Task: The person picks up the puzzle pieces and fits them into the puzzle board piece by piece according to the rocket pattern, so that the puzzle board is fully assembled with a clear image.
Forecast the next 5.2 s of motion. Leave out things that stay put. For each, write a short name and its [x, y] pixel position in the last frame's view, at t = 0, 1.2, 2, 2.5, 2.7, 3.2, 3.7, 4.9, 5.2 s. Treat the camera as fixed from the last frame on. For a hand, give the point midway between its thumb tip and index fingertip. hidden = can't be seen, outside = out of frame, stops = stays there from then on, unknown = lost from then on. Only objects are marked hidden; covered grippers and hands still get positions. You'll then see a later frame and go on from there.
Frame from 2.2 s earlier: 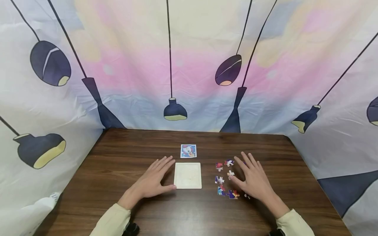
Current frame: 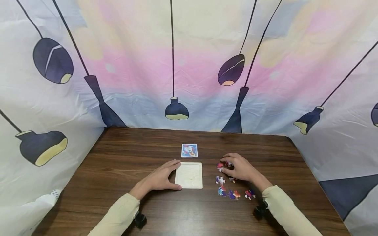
red corner puzzle piece: [220, 167] [221, 165] [212, 162] [200, 163] [196, 164] [188, 167] [185, 167] stops
right hand: [217, 166] [217, 166] [207, 162] [196, 164] [192, 165] [183, 168] [181, 169] [182, 167] [193, 164]

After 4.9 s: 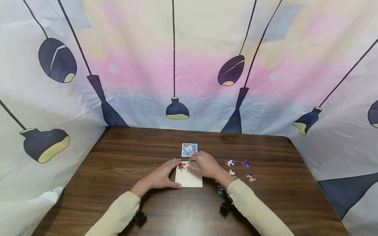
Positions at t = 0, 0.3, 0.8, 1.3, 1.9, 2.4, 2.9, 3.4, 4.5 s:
red, white and navy puzzle piece: [230, 163] [230, 163] [230, 163] [230, 163] [230, 163] [230, 162] [230, 161] [229, 159] [209, 161]
right hand: [182, 166] [193, 163] [215, 158] [228, 160] [227, 160] [227, 162] [227, 162] [226, 161] [207, 163]

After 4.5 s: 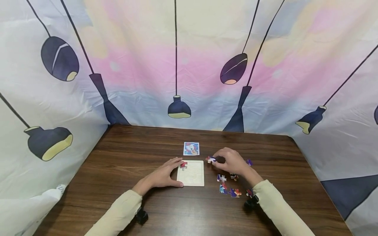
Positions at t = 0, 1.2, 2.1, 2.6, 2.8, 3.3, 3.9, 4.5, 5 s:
red, white and navy puzzle piece: [211, 160] [192, 164] stops
right hand: [208, 161] [190, 165] [187, 166] [186, 166] [186, 166] [191, 162] [224, 155] [244, 157] [245, 162]

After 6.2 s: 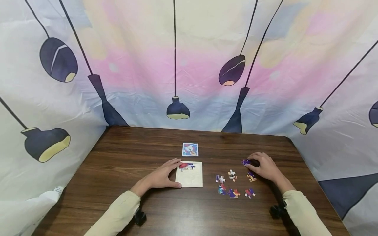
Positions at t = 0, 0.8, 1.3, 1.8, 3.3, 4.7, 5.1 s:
purple corner puzzle piece: [246, 162] [247, 162] [248, 162] [247, 163] [226, 161] [198, 166] [197, 166]
right hand: [243, 163] [244, 162] [245, 164] [244, 164] [223, 162] [193, 167] [192, 167]

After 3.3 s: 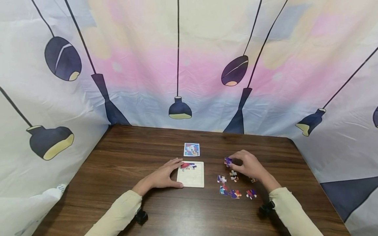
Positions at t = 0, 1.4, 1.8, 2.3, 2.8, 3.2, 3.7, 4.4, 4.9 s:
purple corner puzzle piece: [228, 161] [200, 166] stops
right hand: [224, 163] [195, 167] [193, 167] [193, 166] [193, 168] [193, 166] [205, 165] [219, 176] [220, 177]

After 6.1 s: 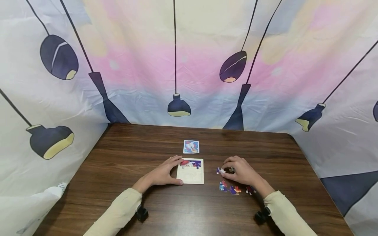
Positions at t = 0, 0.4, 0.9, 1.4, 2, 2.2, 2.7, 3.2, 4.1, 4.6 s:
white and blue edge puzzle piece: [221, 171] [221, 171] [222, 171] [214, 168] [198, 167] [194, 167] [186, 169] stops
right hand: [217, 174] [217, 173] [218, 172] [211, 169] [194, 169] [190, 169] [182, 171] [180, 171] [179, 172] [187, 168]

